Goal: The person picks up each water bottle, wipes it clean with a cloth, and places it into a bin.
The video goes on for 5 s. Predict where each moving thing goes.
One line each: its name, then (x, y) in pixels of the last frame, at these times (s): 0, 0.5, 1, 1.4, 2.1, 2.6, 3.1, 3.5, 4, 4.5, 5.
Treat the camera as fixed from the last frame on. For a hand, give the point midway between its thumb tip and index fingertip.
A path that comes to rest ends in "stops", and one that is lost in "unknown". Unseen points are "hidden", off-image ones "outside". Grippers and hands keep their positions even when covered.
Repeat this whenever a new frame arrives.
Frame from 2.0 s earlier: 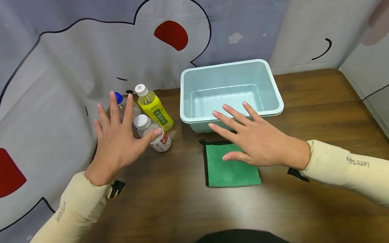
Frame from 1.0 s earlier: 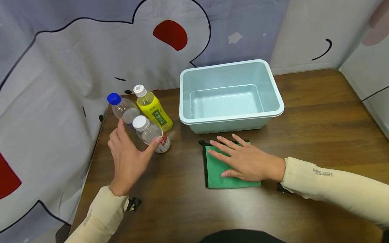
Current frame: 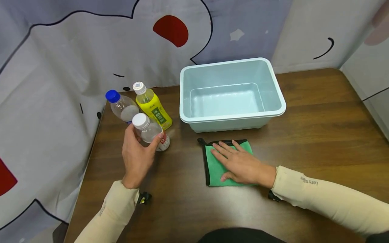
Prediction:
clear bottle with white cap: (153, 133) (153, 134) (153, 134) (157, 135) (169, 139) (177, 142) (189, 144) (197, 144) (208, 143) (219, 144) (228, 143)
green cloth with black trim: (229, 165) (229, 161) (229, 161) (229, 160) (231, 156) (234, 154) (239, 152) (244, 151) (250, 149) (259, 145) (265, 146)
left hand: (149, 129) (148, 130) (148, 130) (152, 131) (165, 136) (173, 139) (185, 140) (194, 141) (206, 141) (216, 140) (226, 140)
right hand: (214, 164) (215, 159) (218, 155) (222, 148) (226, 141) (229, 139) (233, 135) (237, 134) (244, 132) (254, 128) (260, 129)

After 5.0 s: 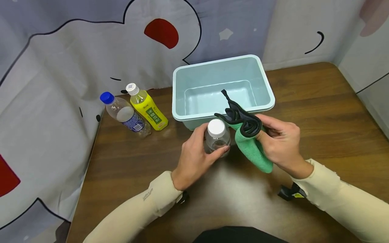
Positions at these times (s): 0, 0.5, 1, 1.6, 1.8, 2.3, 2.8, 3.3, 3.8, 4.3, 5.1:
green cloth with black trim: (249, 138) (242, 143) (235, 144) (234, 146) (236, 147) (241, 150) (242, 151) (242, 151) (244, 153) stops
right hand: (246, 123) (236, 129) (229, 132) (226, 130) (227, 130) (231, 131) (232, 131) (232, 131) (234, 131) (235, 132) (237, 132)

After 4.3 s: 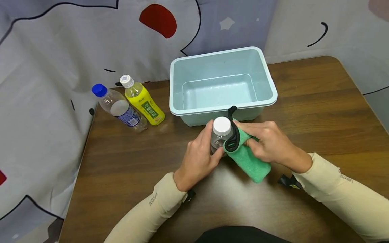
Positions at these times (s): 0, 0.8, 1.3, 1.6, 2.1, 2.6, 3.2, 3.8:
green cloth with black trim: (246, 152) (247, 151) (248, 151) (248, 152) (249, 155) (249, 158) (258, 143) (249, 145)
left hand: (214, 133) (216, 134) (218, 133) (219, 133) (221, 134) stops
right hand: (235, 128) (238, 129) (239, 130) (239, 132) (238, 135) (238, 141) (248, 125) (241, 127)

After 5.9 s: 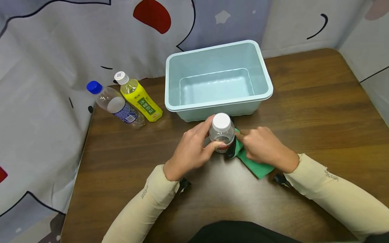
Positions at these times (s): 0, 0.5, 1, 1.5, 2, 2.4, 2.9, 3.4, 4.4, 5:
green cloth with black trim: (248, 155) (255, 152) (258, 147) (250, 135) (246, 137) (245, 138) (247, 142) (248, 146) (251, 152) (254, 137)
right hand: (240, 140) (242, 146) (247, 131) (242, 117) (236, 118) (234, 120) (237, 122) (239, 130) (242, 139) (244, 118)

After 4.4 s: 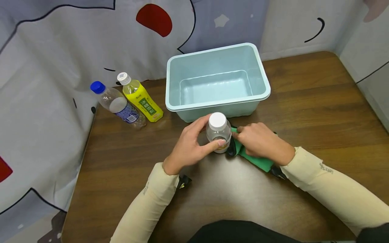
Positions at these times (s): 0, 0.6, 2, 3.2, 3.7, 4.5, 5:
green cloth with black trim: (249, 152) (251, 136) (249, 156) (241, 137) (243, 147) (247, 154) (248, 145)
right hand: (240, 139) (242, 117) (238, 140) (228, 119) (232, 128) (236, 136) (245, 128)

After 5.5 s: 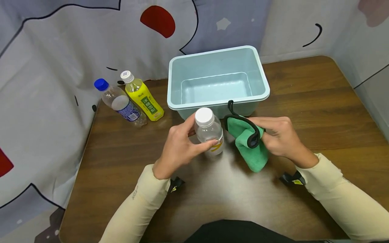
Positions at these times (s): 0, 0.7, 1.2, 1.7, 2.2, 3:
clear bottle with white cap: (209, 132) (203, 123) (202, 117) (201, 111) (199, 104) hidden
green cloth with black trim: (249, 141) (253, 138) (257, 136) (260, 135) (261, 134) hidden
left hand: (209, 128) (203, 119) (202, 115) (200, 108) (198, 102) unknown
right hand: (250, 125) (256, 122) (260, 120) (263, 119) (266, 118) unknown

